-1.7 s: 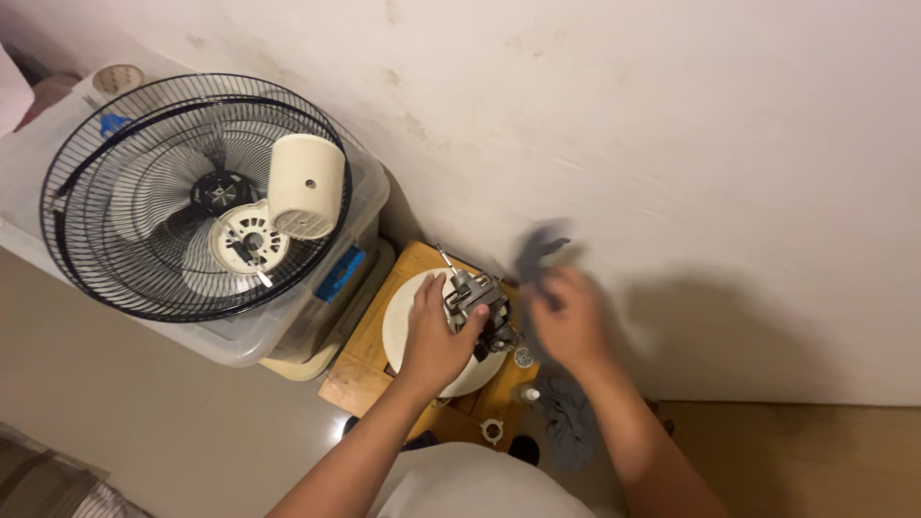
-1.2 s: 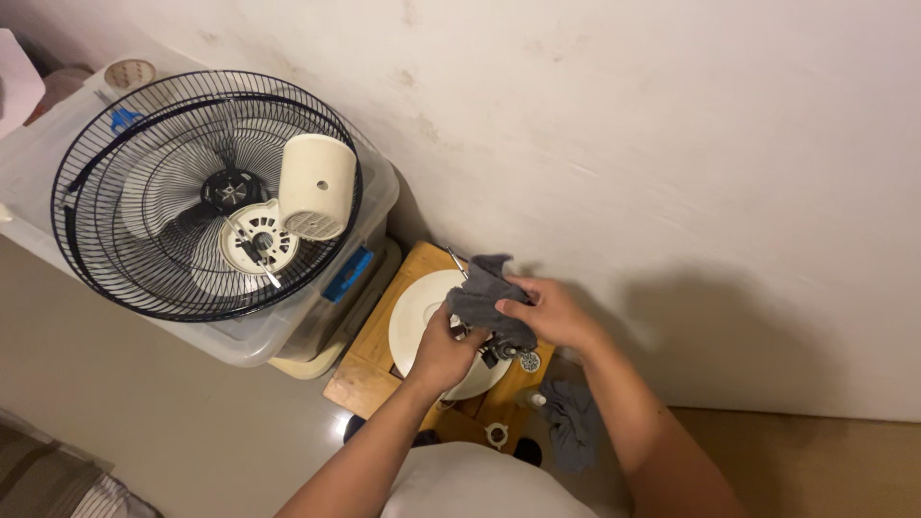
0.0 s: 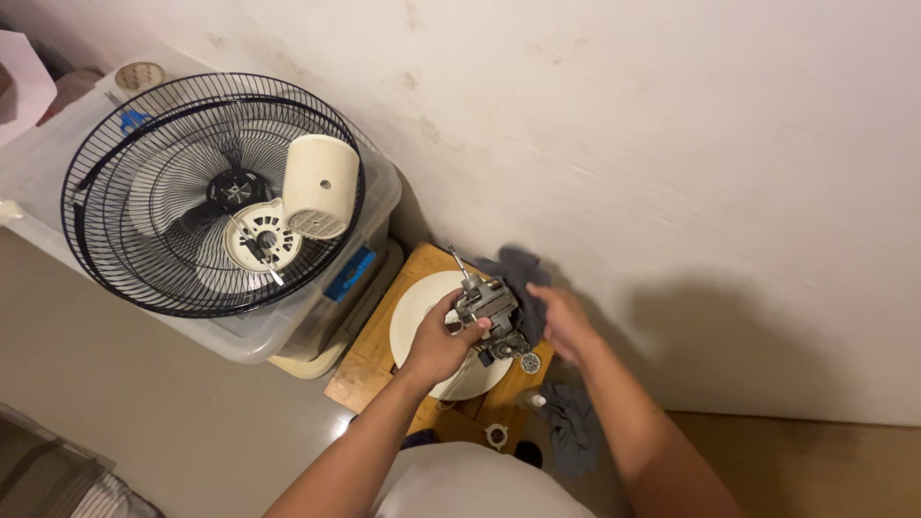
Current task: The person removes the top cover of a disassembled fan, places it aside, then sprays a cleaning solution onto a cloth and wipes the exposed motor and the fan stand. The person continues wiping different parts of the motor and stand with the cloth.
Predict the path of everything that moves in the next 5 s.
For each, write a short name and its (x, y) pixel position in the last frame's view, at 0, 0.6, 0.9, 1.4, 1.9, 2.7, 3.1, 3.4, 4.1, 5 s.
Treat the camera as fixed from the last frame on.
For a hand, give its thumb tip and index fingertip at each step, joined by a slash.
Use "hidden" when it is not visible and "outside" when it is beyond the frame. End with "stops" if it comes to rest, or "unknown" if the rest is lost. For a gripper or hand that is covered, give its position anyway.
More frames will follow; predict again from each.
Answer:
dark gray wiping cloth: (521, 282) (475, 282) (489, 268) (474, 277) (469, 288) (472, 282) (472, 284) (472, 285) (469, 281) (524, 289)
left hand: (486, 325)/(466, 293) (491, 326)/(473, 298) (489, 327)/(460, 296) (489, 326)/(463, 295) (489, 327)/(473, 302) (486, 322)/(479, 306) (485, 324)/(478, 309) (485, 324)/(478, 307) (488, 322)/(481, 317) (484, 321)/(483, 318)
right hand: (532, 285)/(519, 288) (493, 289)/(495, 275) (509, 263)/(498, 265) (486, 264)/(481, 261) (473, 279)/(478, 286) (466, 281)/(473, 284) (467, 282)/(473, 284) (465, 282)/(471, 284) (465, 288)/(483, 285) (521, 286)/(524, 308)

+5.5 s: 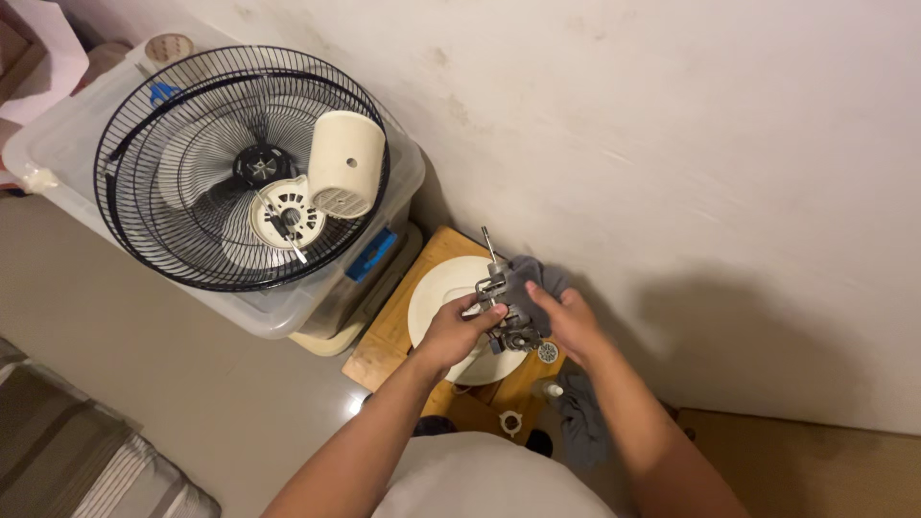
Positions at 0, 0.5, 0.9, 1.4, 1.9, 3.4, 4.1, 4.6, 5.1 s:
dark gray wiping cloth: (531, 288) (551, 281) (598, 281) (650, 375) (635, 363) (473, 365) (477, 328) (505, 316) (504, 318)
metal fan motor with shaft: (505, 307) (510, 296) (509, 286) stops
left hand: (502, 309)/(503, 305) (503, 306)/(462, 266) (589, 307)/(588, 298) (668, 348)/(634, 349) (621, 366)/(607, 338) (476, 346)/(465, 334) (461, 307)/(443, 301) (507, 295)/(496, 292) (514, 297)/(502, 302)
right hand: (535, 288)/(526, 292) (570, 271)/(561, 300) (613, 290)/(580, 318) (675, 356)/(697, 319) (642, 363)/(626, 364) (478, 345)/(465, 344) (506, 305)/(510, 298) (525, 300)/(539, 296) (530, 294)/(526, 288)

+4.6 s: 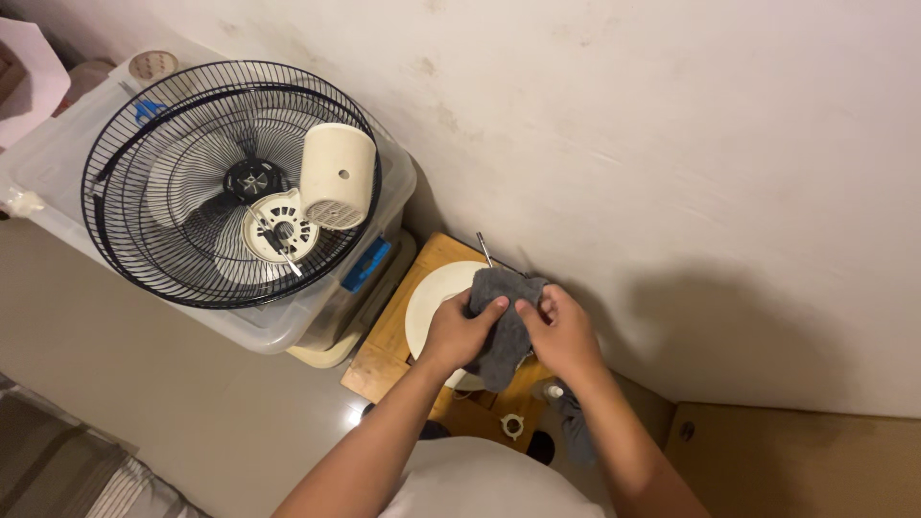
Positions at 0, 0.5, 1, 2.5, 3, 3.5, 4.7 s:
dark gray wiping cloth: (502, 322) (502, 324) (502, 323) (499, 323) (504, 322) (488, 305) (504, 309)
metal fan motor with shaft: (504, 291) (506, 294) (508, 291) (506, 293) (508, 296) (514, 308) (520, 319)
left hand: (503, 302)/(493, 299) (511, 303)/(499, 308) (512, 302)/(500, 305) (516, 301)/(503, 306) (498, 301)/(487, 269) (487, 298)/(487, 284) (495, 298)/(494, 290)
right hand: (522, 306)/(535, 301) (526, 300)/(523, 294) (522, 305)/(517, 292) (525, 306)/(514, 299) (526, 310)/(519, 293) (522, 312)/(532, 275) (523, 314)/(533, 279)

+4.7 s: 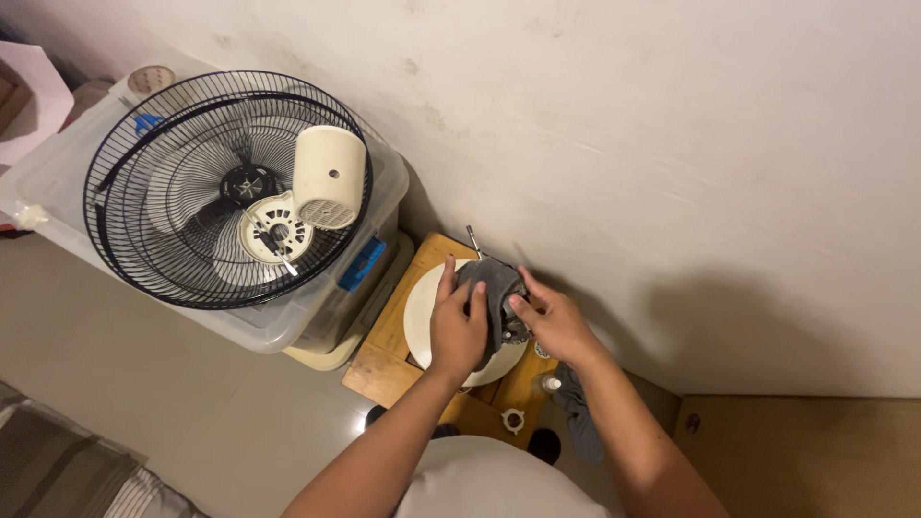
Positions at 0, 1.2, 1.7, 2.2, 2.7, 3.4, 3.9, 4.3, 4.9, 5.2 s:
dark gray wiping cloth: (491, 295) (461, 280) (468, 278) (461, 288) (470, 284) (462, 292) (462, 272) (495, 282) (511, 307) (534, 304)
metal fan motor with shaft: (508, 305) (496, 297) (495, 296) (493, 294) (497, 293) (497, 294) (497, 295) hidden hidden hidden
left hand: (481, 284)/(481, 277) (462, 270)/(472, 283) (454, 272)/(470, 276) (461, 276)/(468, 279) (467, 282)/(471, 274) (462, 279)/(470, 275) (469, 265)/(465, 264) (518, 266)/(514, 262) (546, 281)/(511, 271) (532, 291)/(510, 280)
right hand: (510, 300)/(520, 266) (512, 299)/(521, 266) (510, 300)/(519, 266) (510, 300)/(520, 266) (511, 297)/(521, 264) (512, 298)/(519, 265) (513, 298)/(524, 267) (505, 299)/(505, 271) (522, 301)/(508, 296) (573, 280)/(554, 287)

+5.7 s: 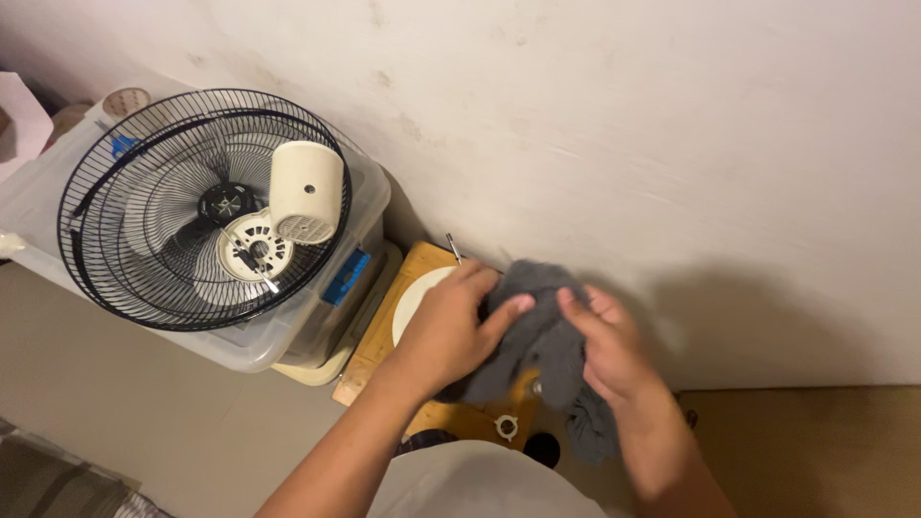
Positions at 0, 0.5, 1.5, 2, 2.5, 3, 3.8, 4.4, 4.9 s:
dark gray wiping cloth: (530, 328) (565, 335) (545, 377) (546, 374) (556, 359) (561, 361) (499, 317) stops
left hand: (522, 302)/(493, 305) (528, 345)/(509, 350) (555, 346)/(512, 362) (547, 352)/(530, 360) (558, 377)/(534, 335) (519, 334)/(519, 331) (492, 297)/(442, 267) (472, 294)/(440, 270) (471, 293)/(442, 269)
right hand: (561, 293)/(537, 290) (602, 287)/(578, 281) (573, 352)/(569, 349) (547, 385)/(552, 328) (580, 356)/(549, 369) (609, 337)/(583, 336) (493, 286)/(486, 277) (497, 277)/(487, 285) (480, 273)/(481, 281)

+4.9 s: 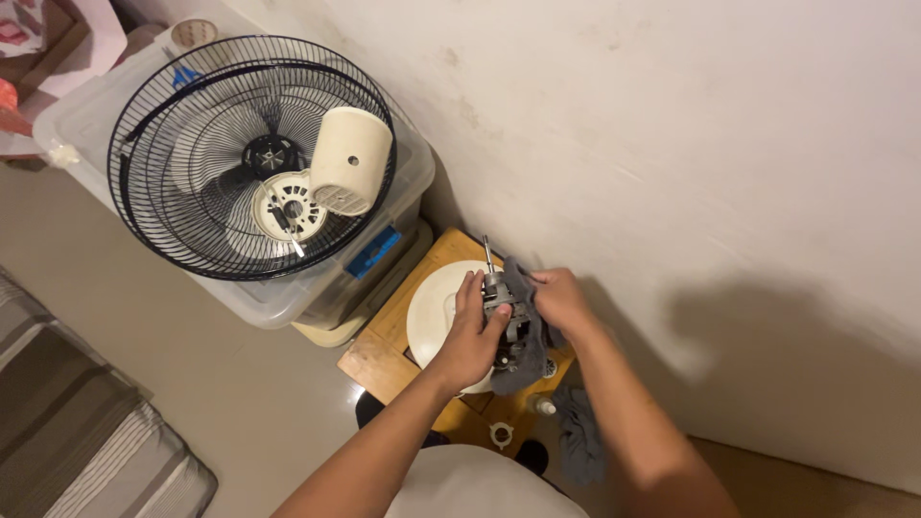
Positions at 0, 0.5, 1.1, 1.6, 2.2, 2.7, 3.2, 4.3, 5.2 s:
dark gray wiping cloth: (524, 328) (535, 316) (537, 314) (538, 320) (550, 314) (542, 325) (539, 328) (552, 351) (548, 353)
right hand: (516, 283)/(514, 291) (505, 265)/(524, 282) (510, 268)/(512, 283) (516, 273)/(526, 282) (553, 288)/(532, 286) (542, 302)/(525, 300) (541, 300)/(529, 300) (552, 343)/(546, 329) (548, 325)/(544, 325)

